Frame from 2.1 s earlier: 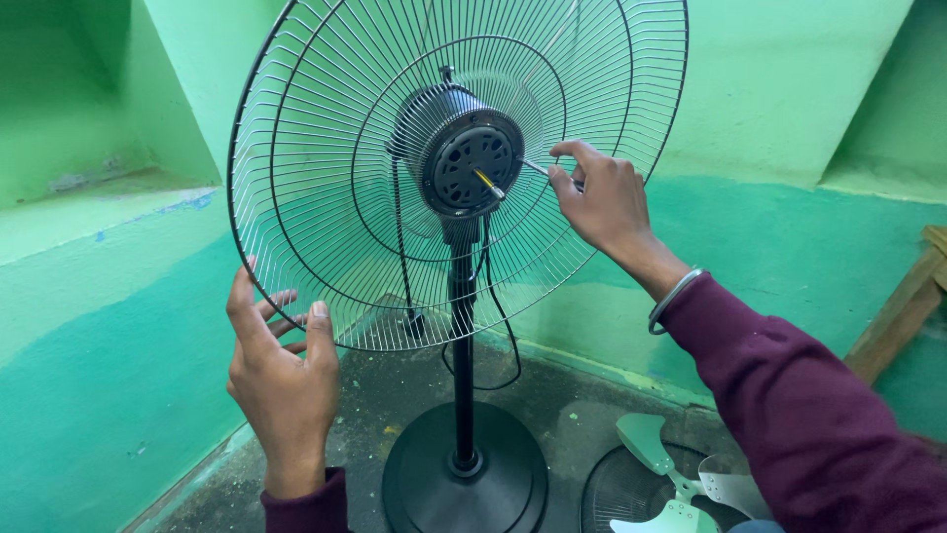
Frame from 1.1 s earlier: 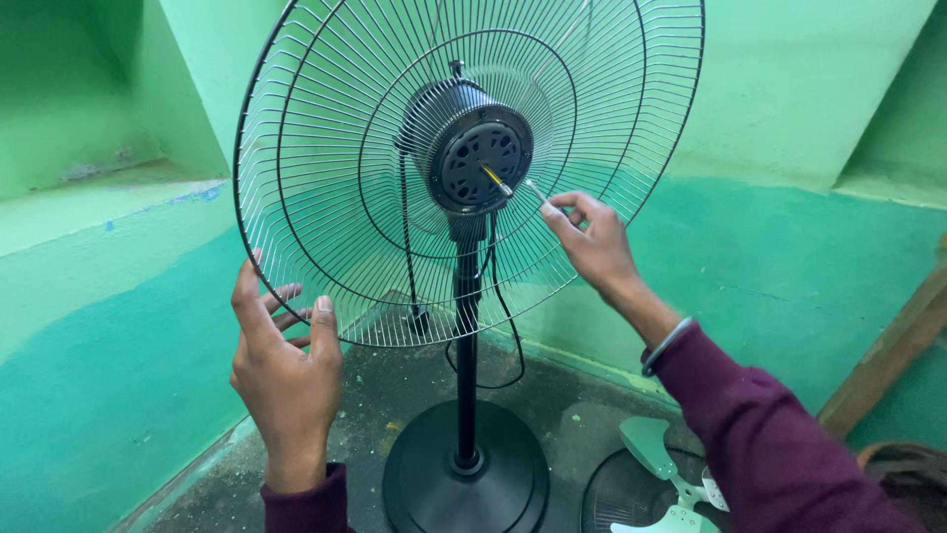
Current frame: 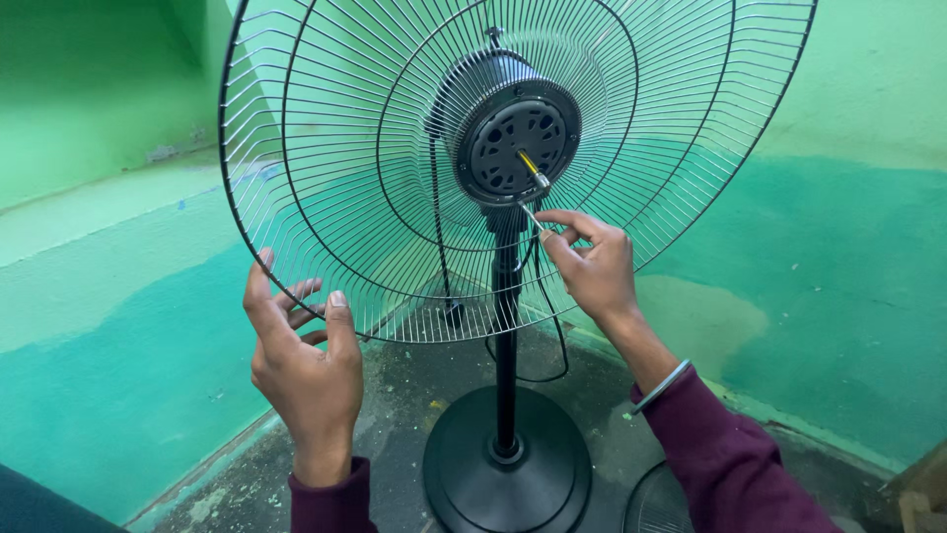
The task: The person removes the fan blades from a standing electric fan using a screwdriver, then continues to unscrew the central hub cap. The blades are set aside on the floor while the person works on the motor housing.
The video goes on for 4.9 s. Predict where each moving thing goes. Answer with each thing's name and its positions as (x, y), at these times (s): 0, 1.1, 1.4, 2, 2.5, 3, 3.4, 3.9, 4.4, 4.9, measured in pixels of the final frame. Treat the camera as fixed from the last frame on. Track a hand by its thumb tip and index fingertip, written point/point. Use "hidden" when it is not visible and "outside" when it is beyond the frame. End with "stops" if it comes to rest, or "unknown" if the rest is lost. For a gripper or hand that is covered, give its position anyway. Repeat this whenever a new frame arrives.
left hand: (334, 296)/(258, 253) (338, 298)/(260, 255) (338, 299)/(260, 254) (321, 308)/(272, 261) stops
right hand: (547, 235)/(539, 216) (549, 231)/(535, 216) (542, 231)/(529, 219) (518, 230)/(531, 197) (545, 233)/(545, 200) (539, 236)/(553, 200) (540, 240)/(551, 200) (540, 236)/(548, 217) (536, 236)/(536, 207) (534, 234)/(536, 210)

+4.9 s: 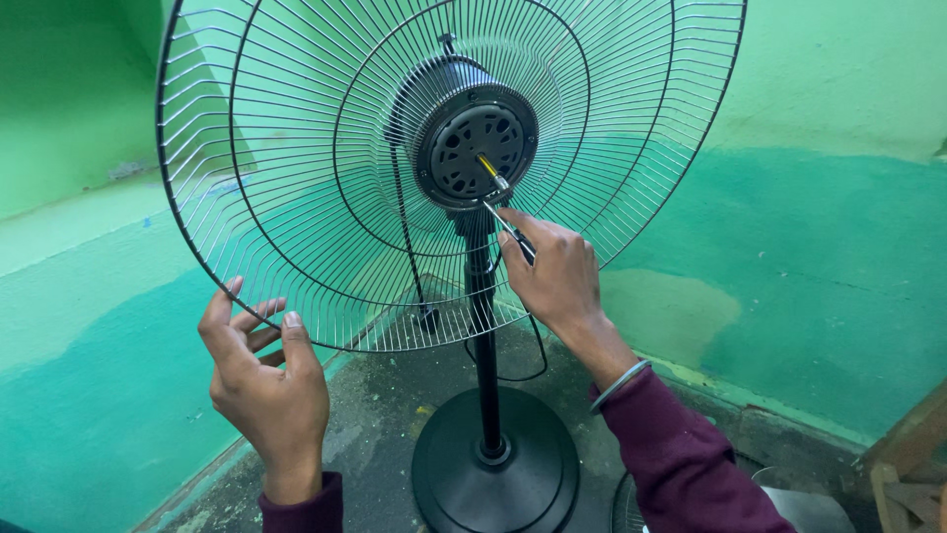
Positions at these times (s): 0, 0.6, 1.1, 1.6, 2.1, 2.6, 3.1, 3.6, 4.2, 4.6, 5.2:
right hand: (502, 234)/(503, 210) (505, 238)/(505, 211) (508, 236)/(509, 207) (512, 232)/(510, 216) (509, 232)/(503, 212) (503, 229)/(499, 205) (508, 226)/(507, 205) (510, 229)/(514, 201) (500, 235)/(517, 199) (507, 235)/(518, 197) (507, 240)/(514, 217)

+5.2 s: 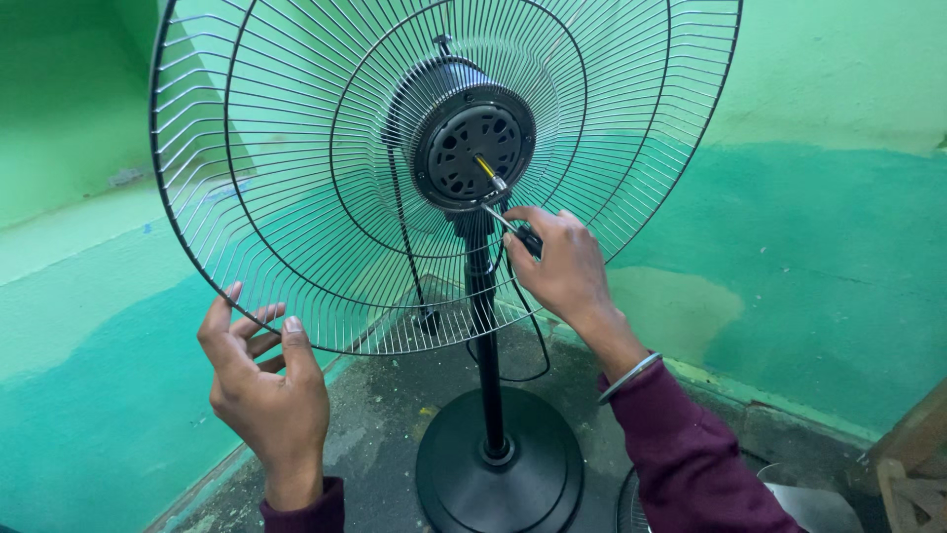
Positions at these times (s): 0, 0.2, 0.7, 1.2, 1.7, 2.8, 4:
black-handled screwdriver: (519, 232) (525, 231) (524, 229) (499, 239) (464, 212) stops
left hand: (288, 321)/(228, 286) (290, 321)/(228, 287) (288, 321)/(228, 285) (292, 320)/(231, 285) (300, 325)/(239, 283) (306, 326)/(252, 286) (306, 327)/(247, 286)
right hand: (508, 240)/(514, 216) (507, 238)/(516, 203) (506, 239)/(521, 195) (493, 249)/(495, 226) (456, 224)/(454, 192) (464, 226)/(454, 198) (454, 213)/(453, 182)

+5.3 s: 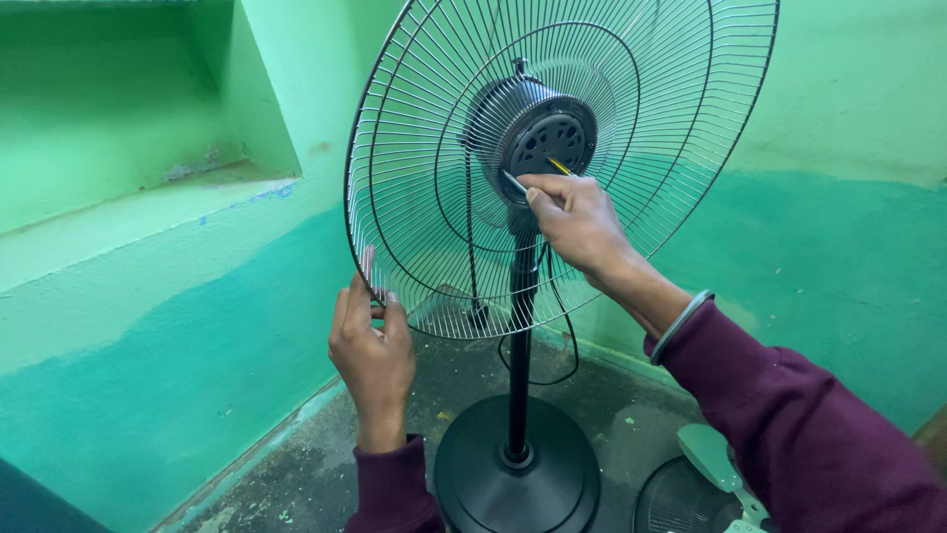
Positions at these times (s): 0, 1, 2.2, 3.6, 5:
black-handled screwdriver: (534, 200) (539, 214) (545, 215) (542, 195) (549, 193)
right hand: (529, 194)/(518, 183) (542, 200)/(521, 196) (534, 190)/(514, 188) (531, 187)/(522, 183) (536, 201)/(537, 159)

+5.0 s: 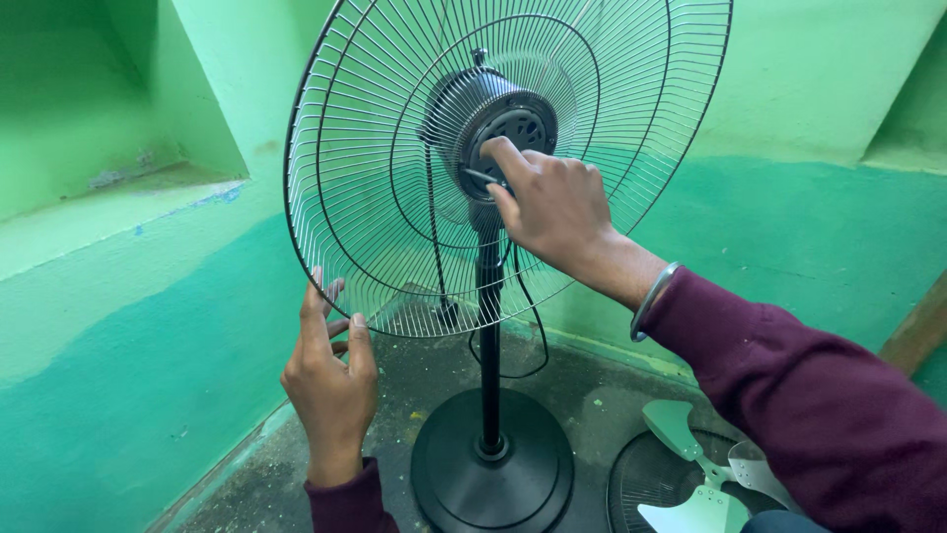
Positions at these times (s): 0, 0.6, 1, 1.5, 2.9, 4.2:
black-handled screwdriver: (506, 185) (504, 180) (502, 179) (506, 180) (507, 178) (542, 139)
right hand: (494, 193)/(492, 151) (489, 191)/(485, 149) (485, 185)/(504, 154) (485, 185)/(515, 148) (493, 183)/(508, 166) (546, 129)/(533, 129)

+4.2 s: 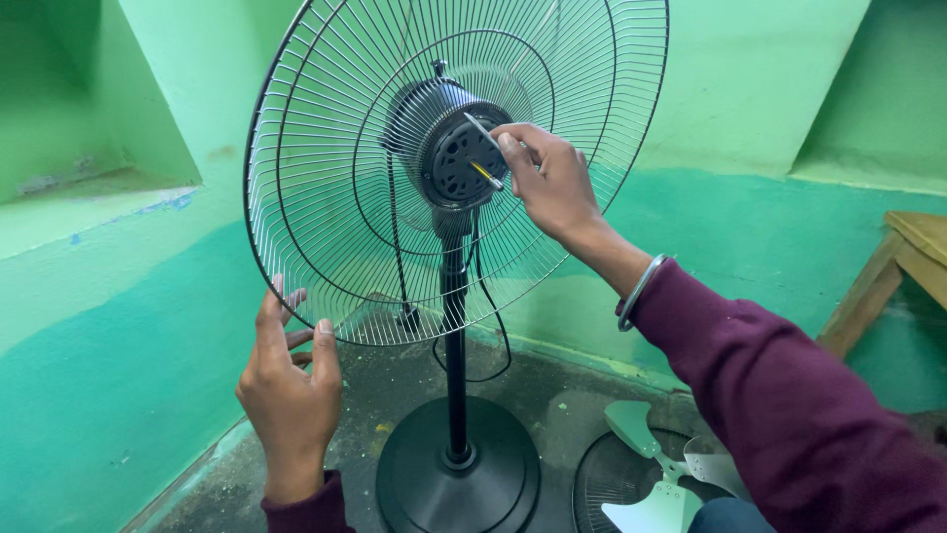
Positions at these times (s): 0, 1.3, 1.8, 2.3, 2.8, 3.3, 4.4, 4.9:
black-handled screwdriver: (500, 148) (510, 134) (514, 145) (509, 127) (518, 128) (518, 121) (522, 119) (513, 121)
left hand: (321, 325)/(274, 278) (314, 325)/(268, 275) (313, 322)/(256, 266) (321, 324)/(266, 266) stops
right hand: (504, 139)/(491, 138) (509, 121)/(503, 124) (507, 121)/(486, 134) (499, 138)/(496, 113) (498, 128)/(520, 97) (500, 126)/(523, 84) (511, 131)/(537, 119) (500, 136)/(523, 111)

